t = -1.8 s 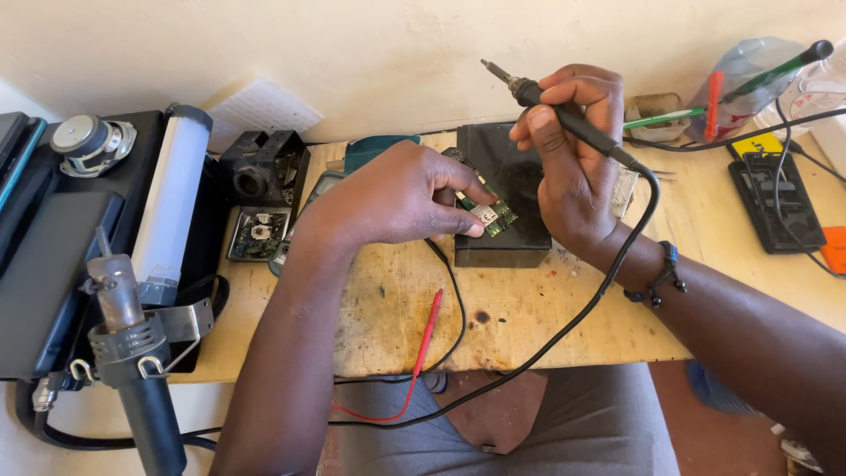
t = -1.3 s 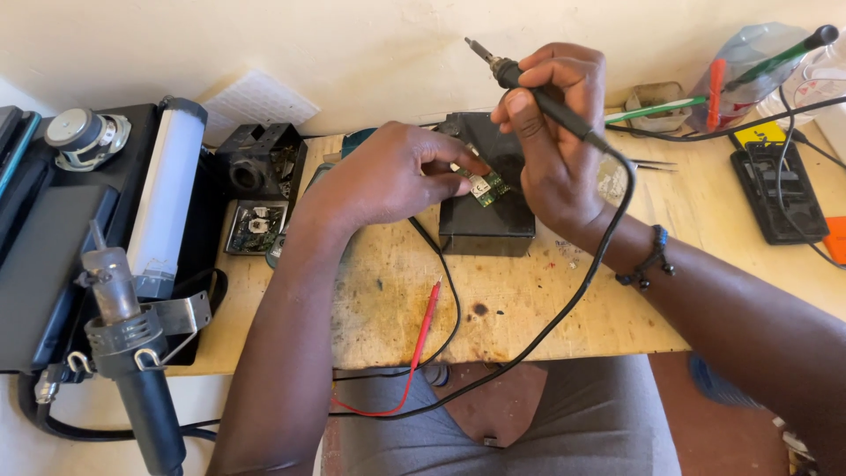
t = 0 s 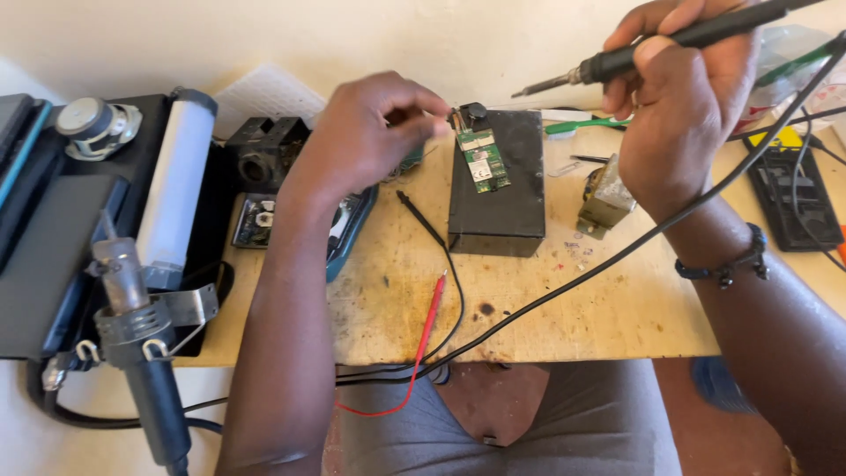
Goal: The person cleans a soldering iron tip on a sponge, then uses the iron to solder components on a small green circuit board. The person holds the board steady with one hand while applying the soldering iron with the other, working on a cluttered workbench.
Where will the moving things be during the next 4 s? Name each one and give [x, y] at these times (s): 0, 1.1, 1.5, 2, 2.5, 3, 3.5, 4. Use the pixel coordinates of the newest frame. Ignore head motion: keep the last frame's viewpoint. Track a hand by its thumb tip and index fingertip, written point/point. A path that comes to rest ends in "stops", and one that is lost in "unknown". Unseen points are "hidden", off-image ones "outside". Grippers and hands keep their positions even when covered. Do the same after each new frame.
black soldering iron: [648, 54] [650, 46] [644, 49] [639, 52] [623, 67] [628, 68] [633, 82] [637, 79]
teal-backed sandpaper piece: [408, 155] [386, 136] [381, 95] [358, 74] [411, 96] [418, 86] [416, 82] [377, 126]
left hand: [446, 123]/[447, 114] [349, 121]/[373, 118] [349, 90]/[370, 63] [361, 72]/[327, 13] [403, 95]/[372, 58] [404, 91]/[409, 61] [399, 86]/[352, 94] [390, 124]/[366, 84]
right hand: [648, 57]/[675, 31] [650, 47]/[673, 30] [649, 48]/[670, 34] [624, 35]/[661, 34] [596, 71]/[642, 42] [586, 72]/[609, 57] [586, 74]/[604, 64] [598, 94]/[618, 76]

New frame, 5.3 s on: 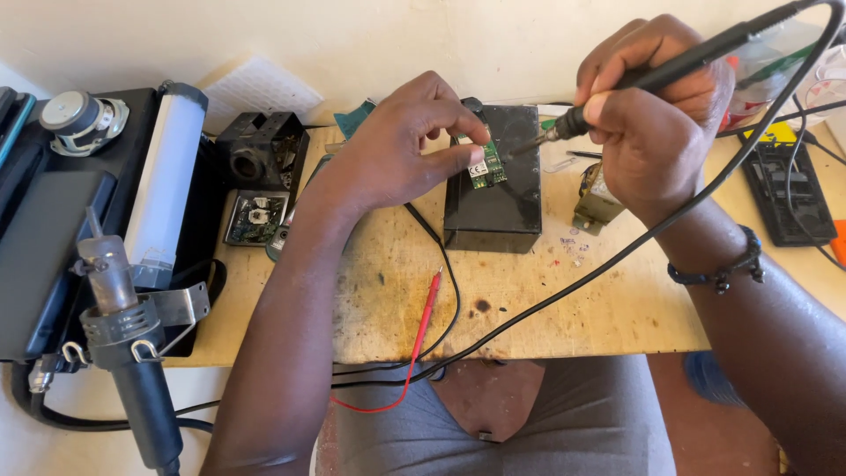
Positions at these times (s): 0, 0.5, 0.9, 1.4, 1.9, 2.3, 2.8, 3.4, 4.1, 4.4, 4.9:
black soldering iron: [634, 91] [631, 103] [630, 108] stops
left hand: [482, 155]/[488, 142] [482, 177]/[488, 167] stops
right hand: [596, 114]/[604, 97] [584, 135]/[594, 111] [575, 139]/[592, 116] stops

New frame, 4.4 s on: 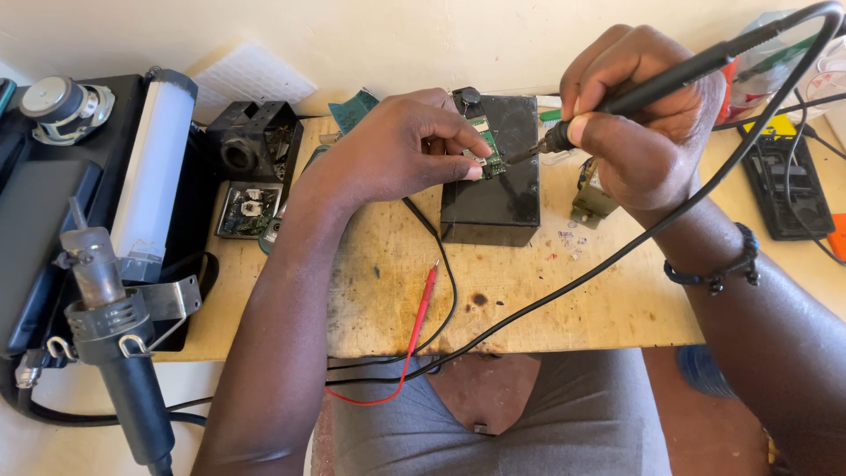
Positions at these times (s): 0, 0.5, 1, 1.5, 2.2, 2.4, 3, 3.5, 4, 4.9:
black soldering iron: [631, 99] [634, 100] [633, 100] [630, 103] [660, 67] [672, 58] [627, 56] [585, 73] [542, 100] [653, 22]
small green circuit board: [482, 149] [482, 149] [482, 150] [482, 150] [482, 150] [481, 150] [479, 151] [473, 151] [460, 152] [479, 149]
left hand: [480, 168]/[488, 158] [480, 168]/[489, 157] [480, 170]/[488, 158] [480, 170]/[488, 158] [479, 171]/[487, 157] [476, 170]/[488, 154] [440, 147]/[490, 137] [426, 153]/[485, 146] [433, 145]/[470, 148] [463, 149]/[479, 143]
right hand: [571, 129]/[590, 111] [571, 127]/[591, 109] [570, 128]/[593, 110] [568, 130]/[587, 113] [623, 84]/[640, 65] [633, 69]/[650, 52] [571, 64]/[630, 28] [550, 83]/[550, 31] [501, 116]/[494, 91] outside/[633, 26]

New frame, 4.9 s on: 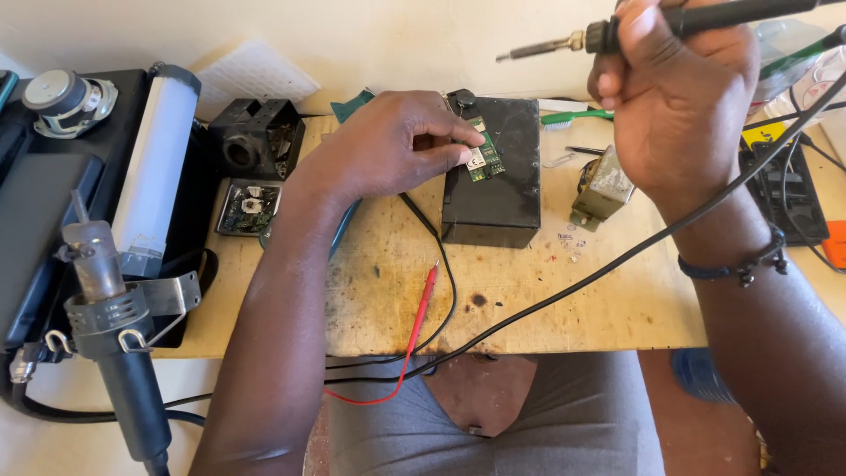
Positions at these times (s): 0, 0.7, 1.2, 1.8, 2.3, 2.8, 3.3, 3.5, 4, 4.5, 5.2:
black soldering iron: [654, 28] [637, 88] [630, 91] [628, 94] [633, 98] [630, 90] [618, 85] stops
right hand: [633, 4]/[635, 31] [577, 112]/[587, 98] [564, 112]/[571, 106] [559, 115]/[570, 107] [565, 113]/[578, 106] [570, 93]/[579, 87] [567, 72]/[580, 76] [567, 71]/[575, 82] stops

